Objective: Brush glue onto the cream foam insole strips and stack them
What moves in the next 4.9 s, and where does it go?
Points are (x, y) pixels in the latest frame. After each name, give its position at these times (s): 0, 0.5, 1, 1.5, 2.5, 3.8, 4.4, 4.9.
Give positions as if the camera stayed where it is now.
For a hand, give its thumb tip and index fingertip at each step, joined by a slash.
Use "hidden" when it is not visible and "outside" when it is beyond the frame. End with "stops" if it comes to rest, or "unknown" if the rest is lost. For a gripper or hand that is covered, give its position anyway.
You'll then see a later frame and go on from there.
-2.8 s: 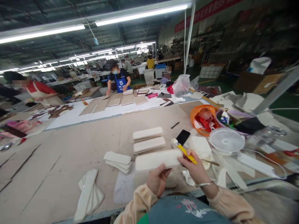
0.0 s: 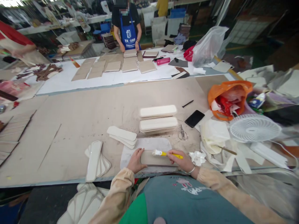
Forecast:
yellow-handled glue brush: (168, 154) (156, 155) (181, 157) (172, 160) (193, 162) (181, 162) (182, 158) (172, 160)
right hand: (169, 156)/(167, 159) (155, 156)/(153, 158) (180, 158)/(177, 159) (171, 161)/(169, 162) (190, 161)/(188, 163) (182, 161)/(180, 161) (183, 157)/(181, 158) (173, 160)/(171, 160)

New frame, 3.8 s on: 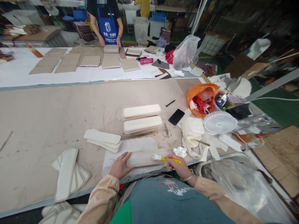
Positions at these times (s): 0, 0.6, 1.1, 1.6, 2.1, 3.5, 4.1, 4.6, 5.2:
yellow-handled glue brush: (167, 159) (167, 155) (158, 159) (161, 158) (142, 158) (167, 154) (158, 160) (155, 161) (177, 156)
right hand: (167, 158)/(165, 159) (168, 155)/(167, 155) (159, 159)/(157, 160) (161, 159)/(159, 160) (142, 159)/(140, 160) (166, 153)/(164, 154) (158, 162)/(155, 163) (157, 163)/(154, 162) (176, 157)/(173, 157)

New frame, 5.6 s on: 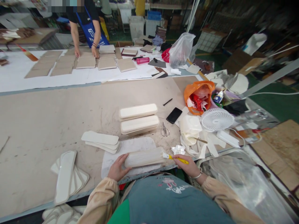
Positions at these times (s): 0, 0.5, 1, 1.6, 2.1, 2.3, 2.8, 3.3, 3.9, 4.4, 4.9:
yellow-handled glue brush: (176, 158) (183, 154) (181, 156) (184, 153) (178, 147) (179, 157) (169, 152) (165, 147) stops
cream foam insole strip: (100, 138) (100, 138) (96, 139) (91, 137) (143, 161) (151, 167) (147, 161) (145, 157) stops
left hand: (129, 167)/(128, 153) (114, 152)/(110, 147) (116, 142)/(111, 138) (89, 149)/(92, 146) (127, 171)/(130, 168) (134, 173)/(133, 171) (126, 165)/(126, 170) (126, 162)/(125, 167) (126, 161)/(125, 167) (127, 162)/(125, 167) (126, 161)/(123, 161)
right hand: (174, 159)/(171, 159) (181, 155)/(181, 153) (178, 156)/(178, 155) (181, 153)/(180, 151) (177, 152)/(177, 151) (175, 160)/(179, 160) (165, 156)/(167, 156) (161, 150)/(164, 151) (161, 149)/(163, 150) (160, 150)/(163, 148) (161, 152)/(163, 149)

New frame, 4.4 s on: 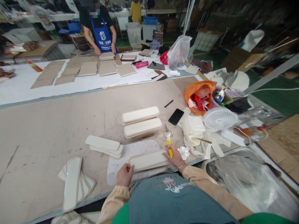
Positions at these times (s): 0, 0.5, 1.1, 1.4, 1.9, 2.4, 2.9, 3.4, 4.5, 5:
yellow-handled glue brush: (170, 148) (169, 148) (179, 151) (203, 138) (231, 131) (239, 131) (251, 129) (232, 127) (211, 123) (202, 122)
cream foam insole strip: (149, 160) (149, 160) (165, 160) (179, 155) (206, 161) (218, 167) (228, 167) (210, 156) (192, 149) (183, 145)
beige insole backing strip: hidden hidden (164, 161) (176, 155) (199, 158) (207, 163) (214, 162) (202, 153) (187, 148) (180, 145)
left hand: (132, 165)/(131, 171) (132, 165)/(129, 165) (157, 164)/(157, 152) (170, 151)/(167, 151) (191, 152)/(185, 154) (202, 155)/(193, 157) (190, 150)/(198, 163) (189, 173)/(183, 162) (177, 168)/(170, 159) (169, 164)/(164, 156)
right hand: (165, 153)/(168, 150) (166, 154)/(167, 152) (173, 159)/(180, 155) (193, 149)/(202, 142) (220, 139)/(227, 135) (228, 137)/(235, 134) (242, 135)/(245, 132) (225, 131)/(229, 128) (205, 127)/(210, 124) (196, 126)/(201, 124)

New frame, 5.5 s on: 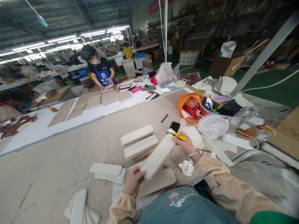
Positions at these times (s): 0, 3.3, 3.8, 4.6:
yellow-handled glue brush: (178, 135) hidden hidden (172, 197)
cream foam insole strip: (158, 156) (141, 147) stops
left hand: (146, 171)/(142, 170) (131, 211)/(128, 201) (131, 211)/(128, 201) (134, 207)/(130, 194)

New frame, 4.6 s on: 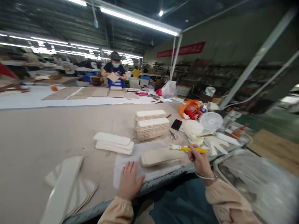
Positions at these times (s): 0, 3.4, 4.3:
yellow-handled glue brush: (189, 149) (184, 139) hidden
left hand: (141, 175)/(136, 164) (152, 164)/(145, 146) (151, 164)/(142, 145)
right hand: (192, 146)/(190, 148) (187, 135)/(184, 137) unknown

